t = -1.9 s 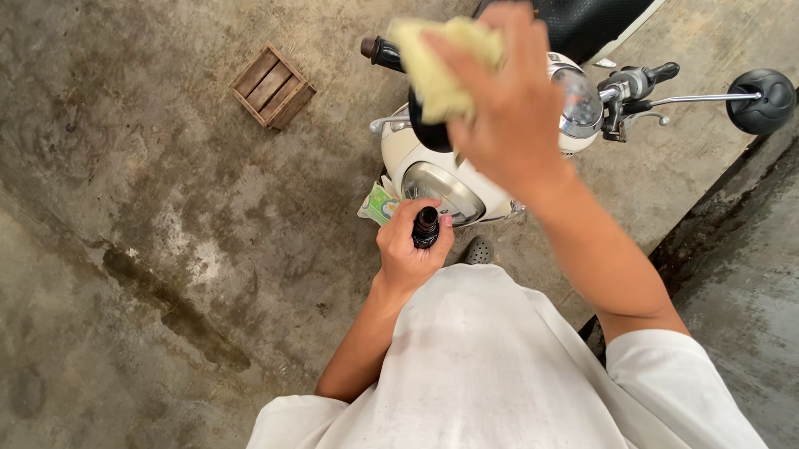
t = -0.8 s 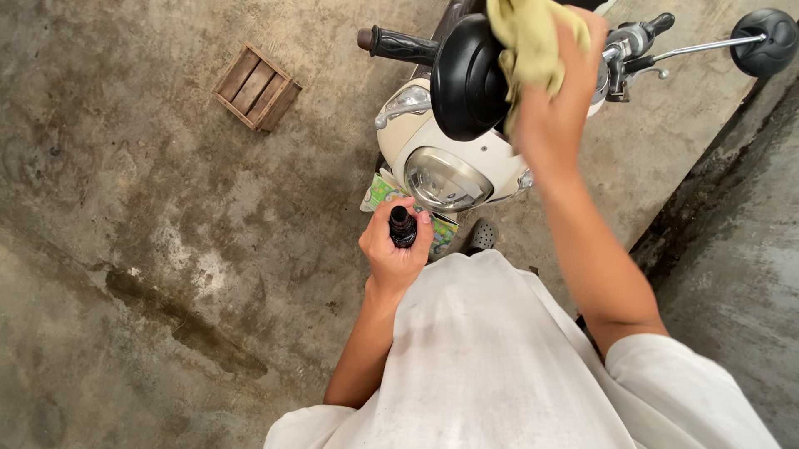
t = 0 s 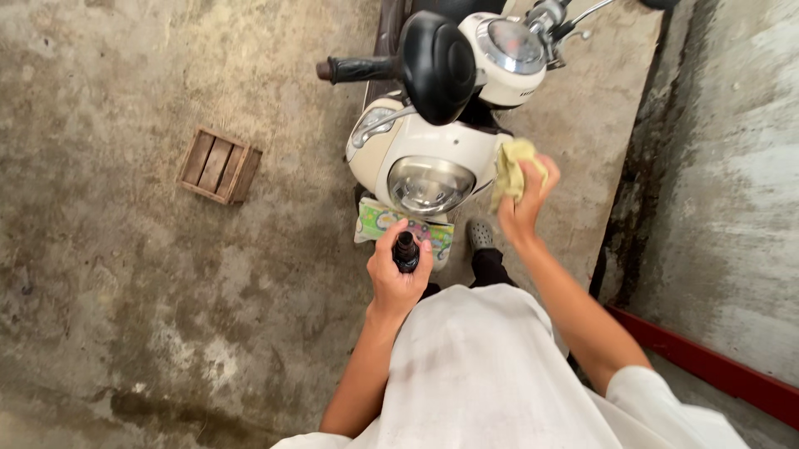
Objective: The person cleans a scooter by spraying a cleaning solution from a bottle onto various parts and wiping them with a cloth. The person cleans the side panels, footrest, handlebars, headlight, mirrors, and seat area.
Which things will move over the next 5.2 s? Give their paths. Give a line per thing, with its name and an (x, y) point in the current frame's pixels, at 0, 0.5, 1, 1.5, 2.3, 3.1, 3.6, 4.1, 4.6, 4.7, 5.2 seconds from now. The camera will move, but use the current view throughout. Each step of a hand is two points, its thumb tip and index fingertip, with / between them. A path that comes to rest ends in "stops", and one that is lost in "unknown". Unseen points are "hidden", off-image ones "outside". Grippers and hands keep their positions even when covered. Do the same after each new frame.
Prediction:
black spray bottle: (406, 252) (554, 185) (662, 34) outside outside outside outside outside outside outside outside
yellow cloth: (514, 171) (607, 196) (704, 204) (705, 107) outside outside outside outside outside outside (655, 2)
left hand: (427, 240)/(402, 220) (568, 183)/(560, 154) (661, 52)/outside outside outside outside outside outside outside outside outside
right hand: (514, 180)/(522, 160) (604, 198)/(619, 181) (719, 204)/(712, 193) (717, 107)/(710, 103) (676, 7)/outside outside outside outside (645, 18)/outside (653, 2)/outside (646, 26)/outside

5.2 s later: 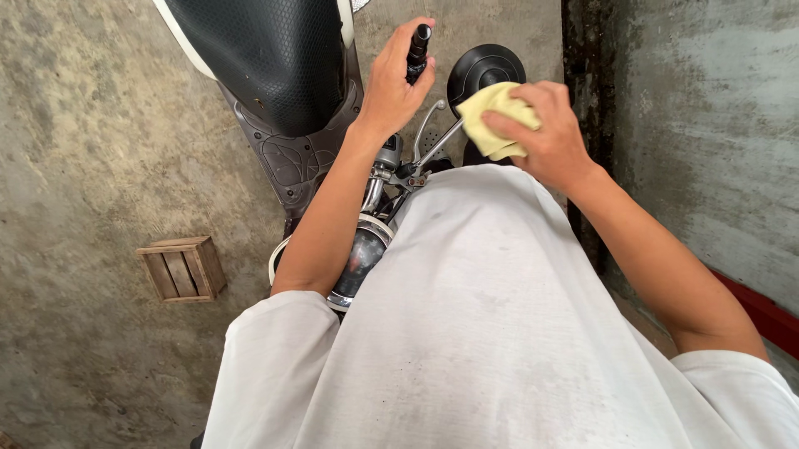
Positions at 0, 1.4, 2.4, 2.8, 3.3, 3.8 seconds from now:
yellow cloth: (496, 120) (477, 135) (514, 69) (497, 128) (493, 50) (511, 119)
right hand: (498, 141)/(486, 116) (485, 159)/(471, 121) (504, 82)/(507, 49) (493, 142)/(481, 126) (490, 64)/(486, 41) (500, 135)/(497, 114)

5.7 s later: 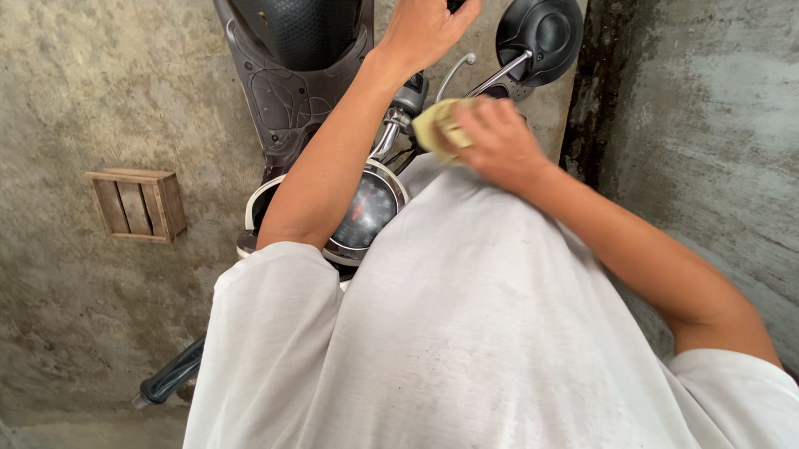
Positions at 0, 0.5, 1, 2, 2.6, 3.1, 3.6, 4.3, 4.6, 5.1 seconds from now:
black spray bottle: (454, 5) hidden hidden (444, 224) stops
yellow cloth: (444, 130) (496, 127) (504, 178) (450, 110) (442, 104) (467, 105) (460, 115) (461, 121) (450, 123) (450, 117)
right hand: (457, 137)/(440, 121) (491, 131)/(488, 113) (496, 177)/(495, 161) (450, 124)/(440, 106) (449, 119)/(438, 102) (457, 117)/(452, 98) (455, 112)/(449, 99) (451, 105)/(448, 98) (430, 118)/(432, 105) (430, 118)/(432, 107)

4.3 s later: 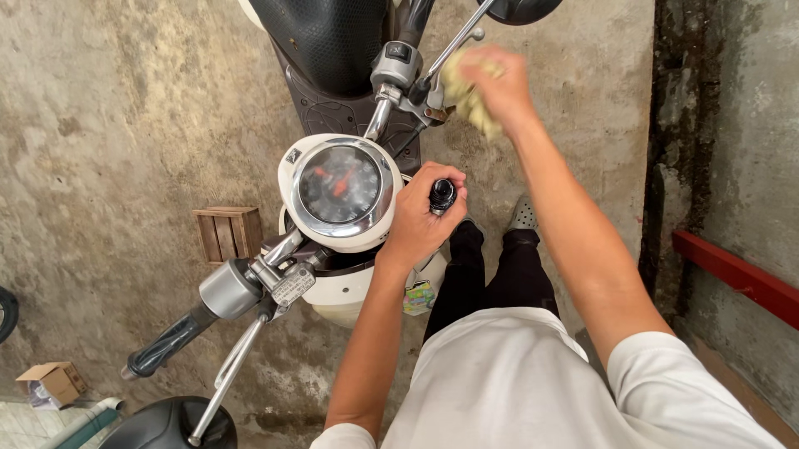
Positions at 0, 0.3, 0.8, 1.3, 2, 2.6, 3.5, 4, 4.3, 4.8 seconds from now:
yellow cloth: (471, 90) (464, 98) (464, 91) (457, 96) (468, 97) (461, 102) (467, 87) (451, 90) (468, 97) (467, 93)
right hand: (455, 71)/(453, 65) (440, 94)/(442, 81) (441, 95)/(442, 84) (439, 92)/(441, 67) (449, 97)/(452, 81) (440, 96)/(443, 89) (447, 93)/(448, 81) (434, 94)/(435, 77) (447, 101)/(450, 89) (448, 100)/(451, 88)

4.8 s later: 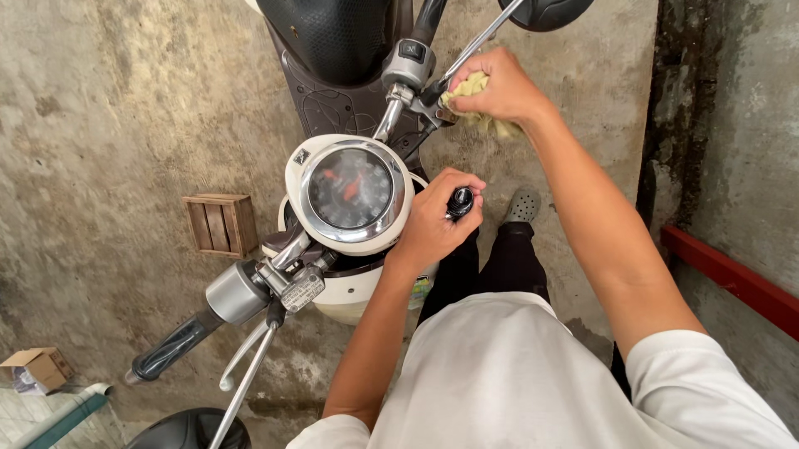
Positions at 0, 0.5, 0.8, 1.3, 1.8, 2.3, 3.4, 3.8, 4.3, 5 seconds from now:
black spray bottle: (459, 202) (456, 202) (456, 199) (476, 197) (529, 138) (600, 25) outside outside outside outside
yellow cloth: (476, 96) (476, 96) (531, 159) (655, 232) (702, 114) outside outside outside outside outside
left hand: (479, 202)/(478, 183) (477, 201)/(476, 185) (477, 198)/(475, 182) (496, 197)/(492, 179) (548, 137)/(543, 110) (620, 27)/(616, 11) outside outside unknown
right hand: (457, 102)/(460, 89) (460, 98)/(462, 87) (537, 126)/(525, 126) (659, 228)/(641, 216) (740, 84)/(689, 92) outside outside outside outside outside

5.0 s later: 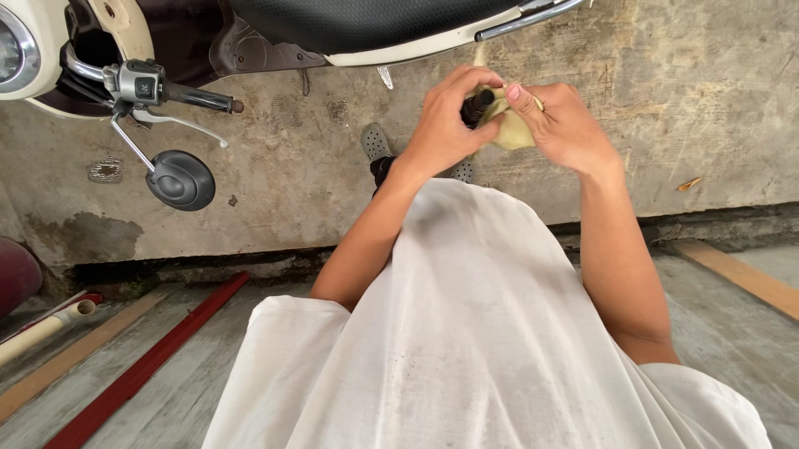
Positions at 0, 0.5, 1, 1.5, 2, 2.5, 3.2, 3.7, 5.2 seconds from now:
black spray bottle: (476, 109) (417, 92) (384, 84) outside outside outside outside outside (450, 135)
yellow cloth: (512, 117) (483, 113) (487, 75) outside outside outside outside outside (488, 90)
left hand: (500, 123)/(499, 81) (447, 117)/(447, 95) (409, 96)/(400, 93) outside outside outside outside outside (464, 143)/(470, 103)
right hand: (508, 89)/(506, 117) (488, 112)/(482, 96) (559, 31)/(546, 40) outside outside outside outside outside (487, 89)/(474, 66)

